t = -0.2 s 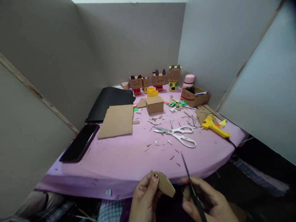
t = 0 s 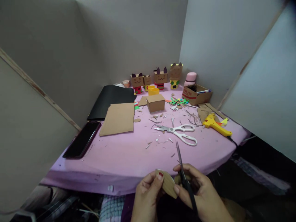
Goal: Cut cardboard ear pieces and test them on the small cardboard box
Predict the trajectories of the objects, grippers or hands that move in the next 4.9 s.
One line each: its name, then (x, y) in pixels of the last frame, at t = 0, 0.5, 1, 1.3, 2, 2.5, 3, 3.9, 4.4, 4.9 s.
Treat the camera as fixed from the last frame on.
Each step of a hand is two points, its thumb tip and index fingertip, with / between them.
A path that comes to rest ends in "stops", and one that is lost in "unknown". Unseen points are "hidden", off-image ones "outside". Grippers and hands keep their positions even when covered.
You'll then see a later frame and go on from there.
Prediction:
black-handled scissors: (183, 175) (177, 150) (169, 149) stops
cardboard ear piece: (168, 184) (164, 181) (161, 176) (164, 178) (166, 175) (167, 175) (169, 177) (166, 175) (172, 182) (169, 177)
left hand: (167, 173)/(167, 176) (162, 169)/(162, 173) (158, 168)/(158, 169) (160, 170)/(160, 172) (164, 169)/(159, 163) (166, 177)/(163, 166) (168, 178)/(164, 166) (166, 173)/(157, 163) (172, 179)/(164, 166) (169, 175)/(161, 166)
right hand: (174, 187)/(172, 172) (182, 161)/(176, 148) (170, 195)/(170, 174) (171, 187)/(168, 176) (173, 182)/(168, 181) (175, 182)/(171, 181) (176, 184)/(174, 184) (175, 183)/(171, 180) (183, 186)/(182, 189) (178, 185)/(174, 172)

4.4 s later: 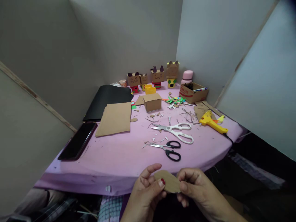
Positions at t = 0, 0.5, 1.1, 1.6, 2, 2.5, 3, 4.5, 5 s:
cardboard ear piece: (168, 181) (165, 176) (168, 177) (167, 176) (168, 178) (172, 185) (172, 186) (174, 190) (171, 189)
left hand: (168, 179)/(160, 166) (165, 175)/(157, 165) (165, 175)/(161, 170) (165, 177)/(159, 169) (167, 180)/(160, 171) (170, 187)/(164, 177) (173, 188)/(166, 180) (168, 186)/(168, 183) unknown
right hand: (178, 186)/(178, 189) (174, 184)/(170, 172) (176, 183)/(172, 175) (175, 186)/(171, 170) (174, 185)/(172, 170) (181, 194)/(176, 190) (177, 194)/(176, 196) unknown

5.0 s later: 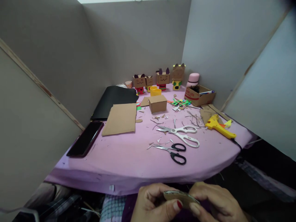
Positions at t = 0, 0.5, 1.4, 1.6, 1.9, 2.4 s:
cardboard ear piece: (178, 192) (175, 191) (173, 186) (172, 184) (173, 187) (174, 188)

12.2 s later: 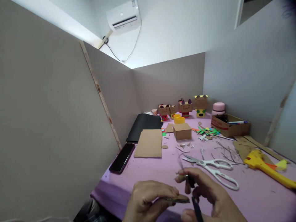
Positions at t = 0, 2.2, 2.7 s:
black-handled scissors: (191, 185) hidden (217, 190)
cardboard ear piece: (178, 199) hidden (201, 196)

